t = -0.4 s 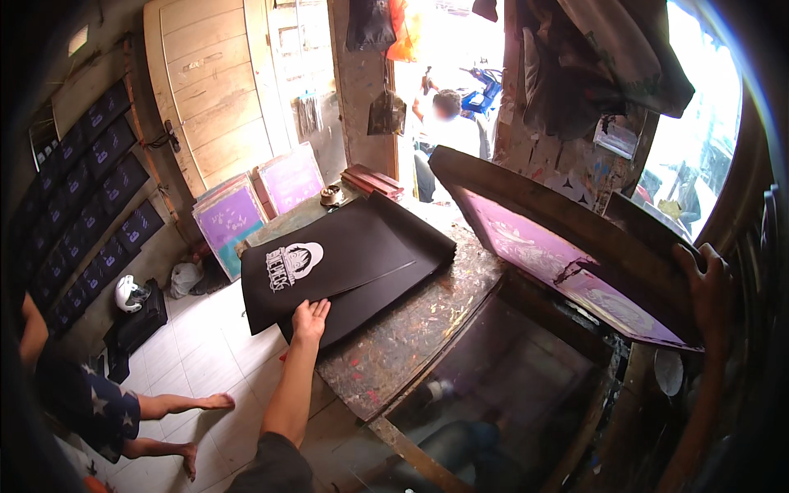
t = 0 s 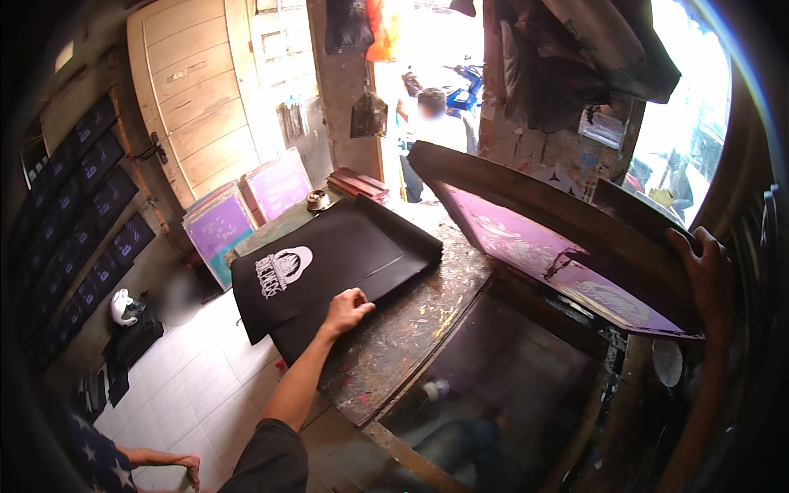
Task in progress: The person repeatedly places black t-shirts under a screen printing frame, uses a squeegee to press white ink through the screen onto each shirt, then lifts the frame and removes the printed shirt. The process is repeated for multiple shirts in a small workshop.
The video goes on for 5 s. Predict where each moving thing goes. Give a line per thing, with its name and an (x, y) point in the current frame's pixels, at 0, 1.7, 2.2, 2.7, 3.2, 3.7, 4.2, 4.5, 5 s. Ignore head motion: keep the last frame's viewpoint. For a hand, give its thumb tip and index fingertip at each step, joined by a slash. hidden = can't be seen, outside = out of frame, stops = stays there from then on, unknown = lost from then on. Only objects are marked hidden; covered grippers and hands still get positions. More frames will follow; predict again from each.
wooden screen printing frame: (557, 246) (574, 247) (574, 242) (575, 236) (576, 231) (571, 232) (511, 314) (498, 369) (510, 370)
wooden squeegee: (644, 216) hidden hidden hidden hidden hidden (576, 363) (503, 425) (509, 437)
black fabric sheet: hidden (520, 407) (513, 429) (520, 420) (517, 418) (519, 423) (491, 471) stops
left hand: (373, 305)/(363, 304) (450, 371)/(436, 353) (446, 406)/(431, 380) (457, 419)/(463, 387) (450, 421)/(455, 388) (461, 422)/(466, 389) (485, 393)/(466, 378) (431, 441)/(422, 438) (477, 413)/(479, 403)
right hand: (678, 235)/(704, 233) (664, 200)/(665, 194) unknown

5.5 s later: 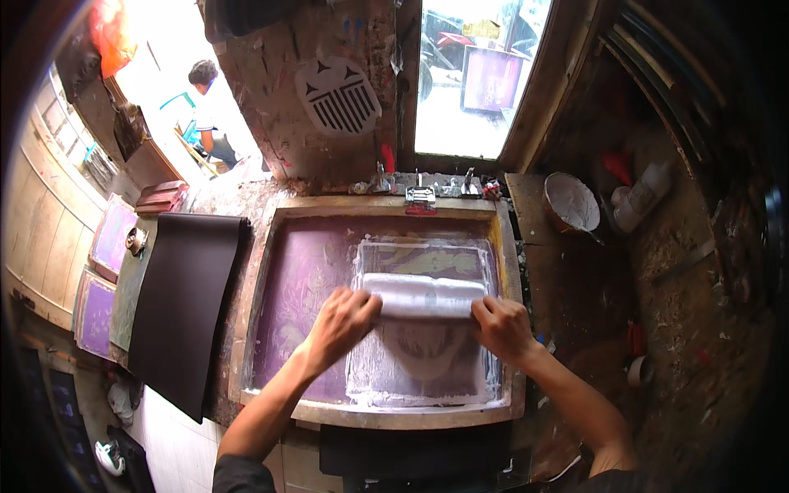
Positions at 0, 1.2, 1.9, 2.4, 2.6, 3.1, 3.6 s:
wooden screen printing frame: (380, 308) (380, 308) (381, 309) (351, 252) (365, 157) (335, 140) (330, 136)
wooden squeegee: (424, 299) (418, 248) (413, 390) (399, 157) (406, 46) (416, 32) (376, 19)
black fabric sheet: (415, 451) (415, 451) (415, 451) (415, 451) (416, 350) (326, 349) (191, 380)
left hand: (375, 317)/(368, 308) (395, 258)/(369, 240) (333, 416)/(306, 393) (286, 283)/(258, 276) (351, 250)/(346, 234) (198, 294)/(188, 282) (331, 429)/(320, 387)
right hand: (480, 318)/(483, 312) (462, 264)/(473, 248) (454, 411)/(473, 389) (477, 187)/(555, 152) (457, 60)/(532, 69) (460, 40)/(525, 46) (436, 29)/(479, 27)

